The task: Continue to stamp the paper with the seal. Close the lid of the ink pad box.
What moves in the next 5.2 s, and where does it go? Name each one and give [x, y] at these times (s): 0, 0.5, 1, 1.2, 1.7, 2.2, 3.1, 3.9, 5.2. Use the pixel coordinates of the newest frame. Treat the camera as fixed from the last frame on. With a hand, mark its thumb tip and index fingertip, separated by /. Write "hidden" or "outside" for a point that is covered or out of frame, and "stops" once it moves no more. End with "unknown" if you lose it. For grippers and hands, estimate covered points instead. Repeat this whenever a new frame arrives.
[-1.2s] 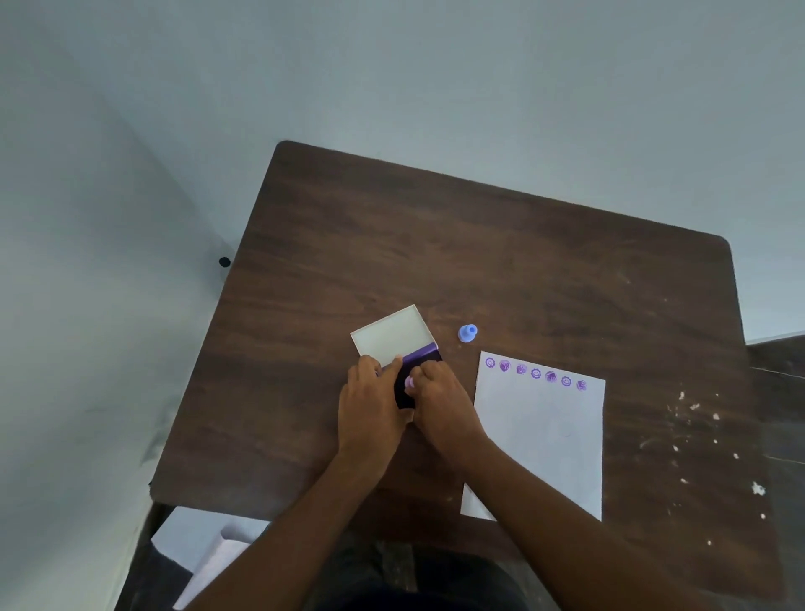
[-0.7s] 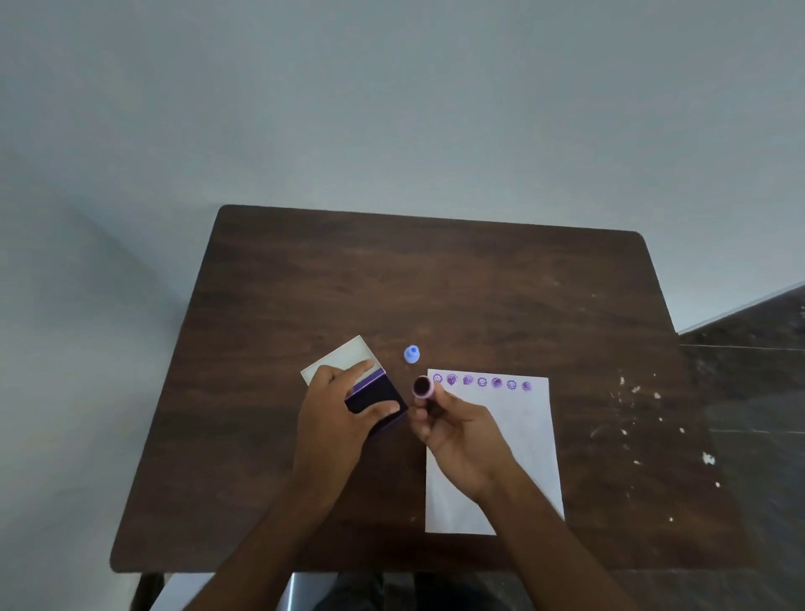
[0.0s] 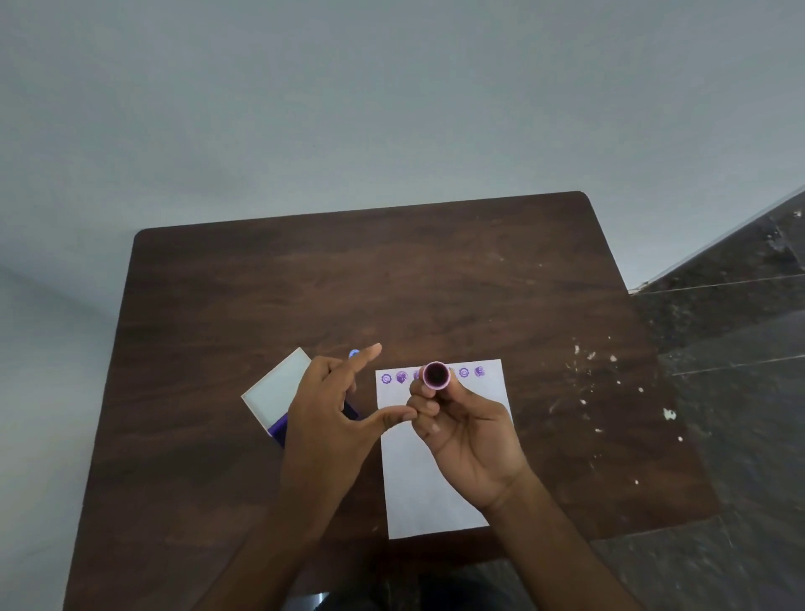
small pink stamp: [435, 375] [517, 372] [503, 367] [503, 367] [498, 365] [497, 365] [498, 366] [514, 346] [467, 352]
blue stamp cap with yellow sticker: hidden hidden hidden hidden hidden hidden hidden [425, 361] [447, 348]
left hand: [413, 411]/[374, 349] [466, 385]/[463, 368] [497, 381]/[478, 356] [497, 382]/[478, 357] [497, 378]/[474, 361] [498, 380]/[470, 366] [499, 379]/[474, 366] [423, 354]/[429, 346] [452, 359]/[434, 322]
right hand: [438, 380]/[416, 373] [512, 369]/[513, 370] [495, 366]/[504, 370] [496, 366]/[504, 371] [492, 364]/[500, 370] [489, 360]/[497, 369] [489, 358]/[498, 367] [516, 345]/[507, 346] [471, 357]/[450, 350]

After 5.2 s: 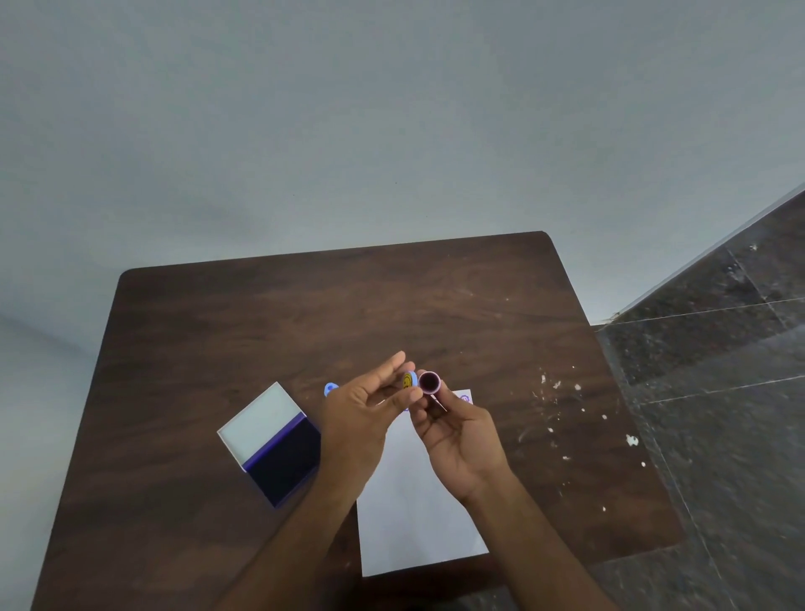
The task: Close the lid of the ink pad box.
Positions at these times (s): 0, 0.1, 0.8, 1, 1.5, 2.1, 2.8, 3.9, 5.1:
small pink stamp: [430, 383] [432, 384] [423, 384] [424, 386] [408, 403] [348, 434] [299, 381] hidden [300, 382]
blue stamp cap with yellow sticker: [410, 379] [409, 380] [414, 384] [414, 385] [398, 401] [332, 437] hidden hidden hidden
left hand: [414, 390]/[399, 354] [413, 390]/[398, 356] [424, 392]/[404, 358] [424, 390]/[406, 357] [400, 412]/[391, 379] [344, 453]/[327, 417] [239, 430]/[239, 415] [222, 451]/[213, 433] [237, 463]/[226, 460]
right hand: [433, 387]/[416, 381] [435, 388]/[416, 381] [431, 382]/[415, 376] [430, 381]/[414, 374] [408, 405]/[395, 404] [333, 434]/[333, 435] [289, 380]/[302, 386] [270, 399]/[275, 393] [302, 422]/[301, 424]

